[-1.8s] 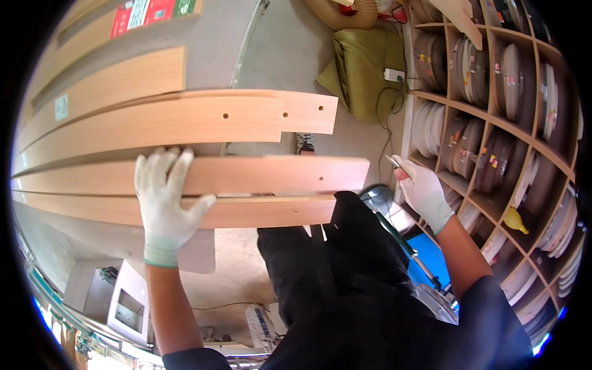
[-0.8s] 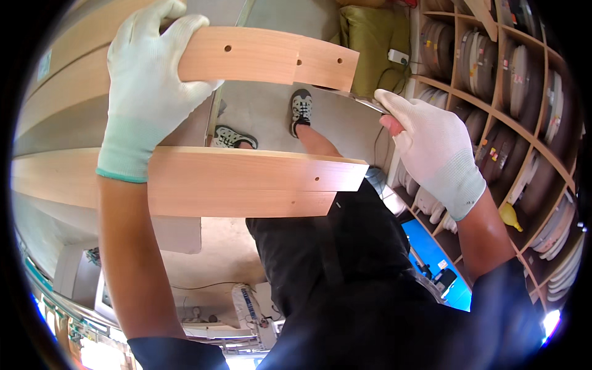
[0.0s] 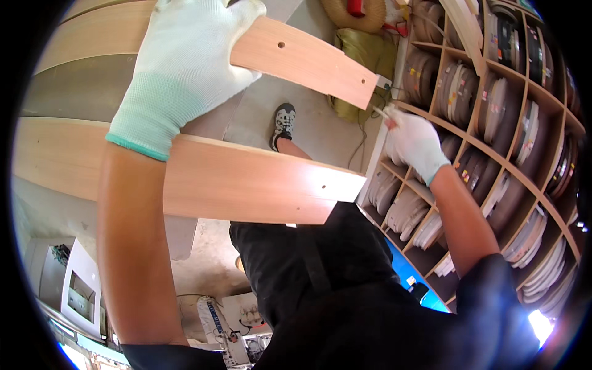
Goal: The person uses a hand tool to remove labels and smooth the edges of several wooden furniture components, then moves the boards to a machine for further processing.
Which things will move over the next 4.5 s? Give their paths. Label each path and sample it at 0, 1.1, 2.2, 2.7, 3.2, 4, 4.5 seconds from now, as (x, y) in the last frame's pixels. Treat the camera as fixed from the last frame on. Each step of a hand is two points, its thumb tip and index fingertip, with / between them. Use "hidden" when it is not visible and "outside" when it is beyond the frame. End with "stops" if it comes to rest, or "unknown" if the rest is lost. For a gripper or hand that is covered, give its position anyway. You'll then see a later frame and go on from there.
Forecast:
red-handled scraper blade: (384, 115) (365, 158) (393, 141) (395, 148) (390, 153) (385, 146) (393, 138)
long wooden board with one hole: (190, 32) (159, 108) (227, 100) (216, 118) (210, 128) (212, 128) (219, 118)
long wooden board with two end holes: (356, 85) (309, 149) (305, 141) stops
left hand: (249, 60)/(256, 15) (232, 167)/(197, 96) (211, 81)/(197, 55) (186, 93)/(186, 69) (183, 95)/(182, 73) (181, 95)/(184, 70) (188, 86)/(195, 59)
right hand: (389, 125)/(388, 113) (387, 169)/(380, 158) (416, 152)/(409, 137) (416, 158)/(408, 145) (411, 164)/(402, 153) (406, 154)/(394, 143) (399, 147)/(392, 139)

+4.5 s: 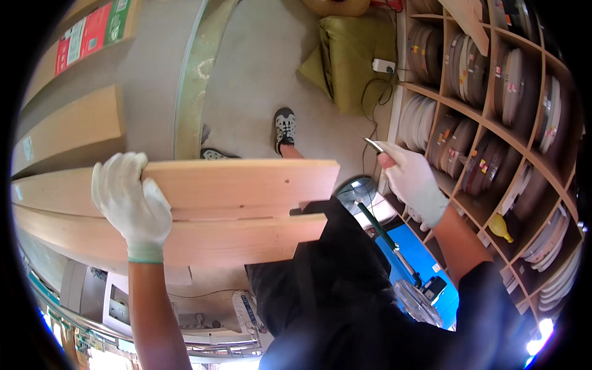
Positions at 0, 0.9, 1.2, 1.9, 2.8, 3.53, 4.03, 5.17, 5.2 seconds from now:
red-handled scraper blade: (377, 149) (379, 183) (370, 187) (382, 174) (378, 167) (395, 163) (377, 168) (372, 179) (371, 184)
long wooden board with one hole: (180, 185) (137, 197) (136, 198) (131, 195) (155, 230) stops
wooden board with white label: (69, 125) (69, 125) (69, 125) (69, 125) (69, 157) (157, 129) (159, 126) (175, 186) (176, 187)
left hand: (142, 176)/(139, 153) (153, 144)/(151, 133) (150, 147)/(148, 135) (168, 155)/(162, 135) (153, 153)/(139, 105) (288, 145)/(276, 96) (287, 143)/(277, 89) (237, 181)/(240, 151) (236, 180)/(239, 152)
right hand: (383, 160)/(377, 148) (392, 192)/(389, 170) (387, 200)/(380, 176) (382, 175)/(379, 161) (385, 175)/(375, 159) (407, 174)/(405, 154) (391, 174)/(383, 156) (394, 193)/(392, 175) (391, 198)/(390, 180)

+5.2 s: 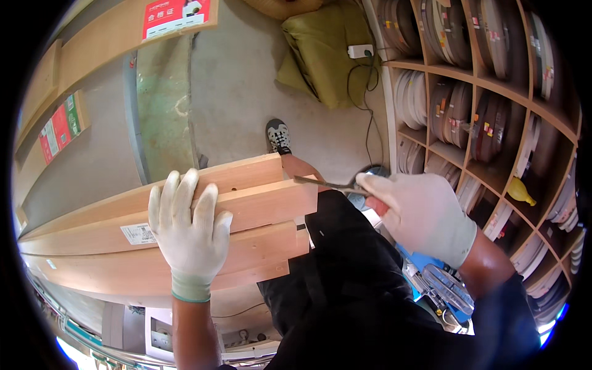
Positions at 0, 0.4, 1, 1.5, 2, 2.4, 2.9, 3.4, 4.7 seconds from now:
red-handled scraper blade: (347, 189) (344, 193) (371, 157) (311, 171) (311, 173) (337, 150) (301, 184) (335, 155) (328, 153)
wooden board with white label: (157, 231) (159, 232) (159, 232) (158, 236) (159, 239) (162, 239) (165, 241) (166, 238) (158, 246)
wooden board with white label: (204, 182) (194, 161) (189, 151) (150, 180) (146, 173) (145, 165) (149, 159) (140, 153) (110, 184)
left hand: (214, 212)/(207, 187) (224, 215)/(213, 196) (226, 217)/(215, 202) (176, 220)/(146, 189) (175, 223)/(150, 193) (178, 222)/(153, 193) (180, 223)/(150, 196) (184, 221)/(154, 199) (178, 227)/(149, 203)
right hand: (371, 200)/(369, 179) (372, 207)/(367, 187) (375, 156)/(375, 150) (341, 182)/(338, 162) (338, 184)/(341, 167) (355, 155)/(352, 139) (342, 196)/(335, 174) (357, 173)/(361, 156) (347, 159)/(351, 157)

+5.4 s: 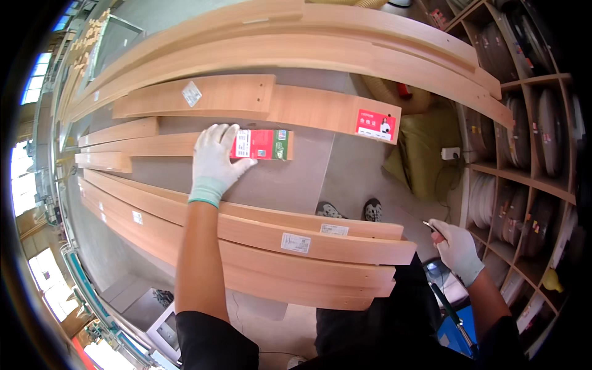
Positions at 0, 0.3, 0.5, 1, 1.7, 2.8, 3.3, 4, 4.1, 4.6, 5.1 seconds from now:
red-handled scraper blade: (432, 228) (445, 214) (448, 210) (423, 217) (449, 202) (471, 192) (449, 184) (435, 197) (439, 197) (438, 197) (451, 199)
wooden board with red and green sticker: (176, 146) (236, 173) (281, 181) (275, 184) (284, 179) (260, 157) (331, 190) stops
wooden board with two spaced holes: (120, 131) (120, 131) (120, 131) (120, 131) (120, 131) (120, 131) (120, 131) (234, 141) (272, 153) (307, 176) (306, 186)
left hand: (250, 158)/(233, 123) (316, 208)/(309, 169) (354, 219)/(352, 187) (317, 188)/(311, 190) (331, 216)/(328, 186) (377, 187)/(367, 163) (174, 135)/(157, 126) (331, 195)/(309, 160) (327, 181)/(316, 149) (308, 172)/(299, 153) (306, 176)/(299, 156)
right hand: (436, 234)/(433, 219) (448, 222)/(445, 210) (452, 215)/(449, 204) (439, 225)/(443, 218) (452, 206)/(449, 204) (476, 199)/(472, 189) (451, 191)/(445, 188) (435, 216)/(428, 202) (442, 210)/(433, 202) (454, 202)/(453, 201) (450, 205)/(453, 205)

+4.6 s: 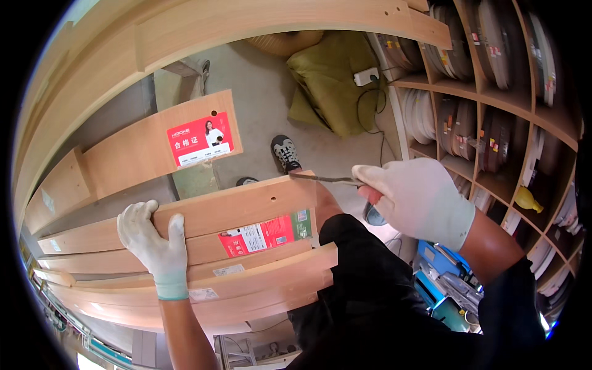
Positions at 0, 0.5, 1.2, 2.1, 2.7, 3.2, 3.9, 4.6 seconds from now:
red-handled scraper blade: (340, 180) (366, 159) (366, 159) (370, 116) (376, 163) (367, 137) (369, 126) (356, 125)
wooden board with red and green sticker: (190, 252) (190, 252) (190, 252) (190, 252) (190, 252) (107, 250) (103, 214) (102, 208)
wooden board with two spaced holes: (176, 217) (181, 225) (185, 167) (193, 157) (138, 192) (100, 170) stops
left hand: (172, 215)/(152, 202) (172, 223)/(152, 207) (171, 168)/(144, 159) (178, 163)/(151, 156) (159, 190)/(136, 183) (75, 262)/(66, 270) (72, 253)/(61, 258) (90, 256)/(65, 262)
right hand: (367, 186)/(367, 176) (366, 169)/(372, 165) (385, 168)/(373, 143) (379, 122)/(369, 106) (381, 170)/(367, 155) (377, 127)/(364, 105) (370, 115)/(350, 105) (347, 127)/(327, 117)

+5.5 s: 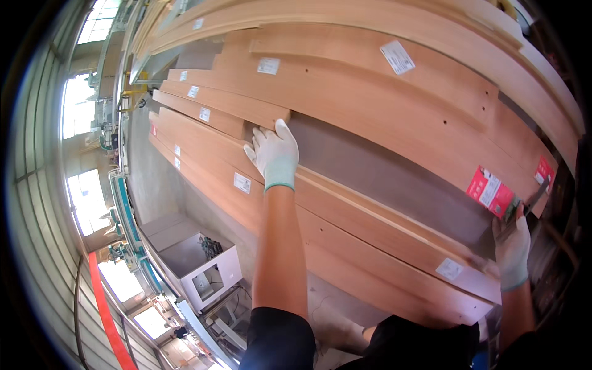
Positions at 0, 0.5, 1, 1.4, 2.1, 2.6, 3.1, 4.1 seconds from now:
red-handled scraper blade: (527, 205) (520, 208) (535, 227) (532, 240) (552, 257) (538, 269) (535, 271) (518, 286)
short wooden board with label and holes: (227, 102) (216, 101) (365, 145) (422, 190) (453, 169) (464, 168) (460, 171) (417, 166)
left hand: (281, 118)/(264, 122) (262, 109)/(267, 114) (483, 211)/(479, 206) (427, 209)/(453, 176) (474, 162)/(477, 150) (489, 164)/(490, 154) (487, 166)/(491, 156) (296, 126)/(273, 107)
right hand: (520, 208)/(515, 197) (515, 207)/(506, 196) (529, 230)/(521, 209) (525, 245)/(517, 242) (544, 270)/(544, 258) (540, 280)/(542, 263) (536, 282)/(540, 264) (514, 287)/(510, 283)

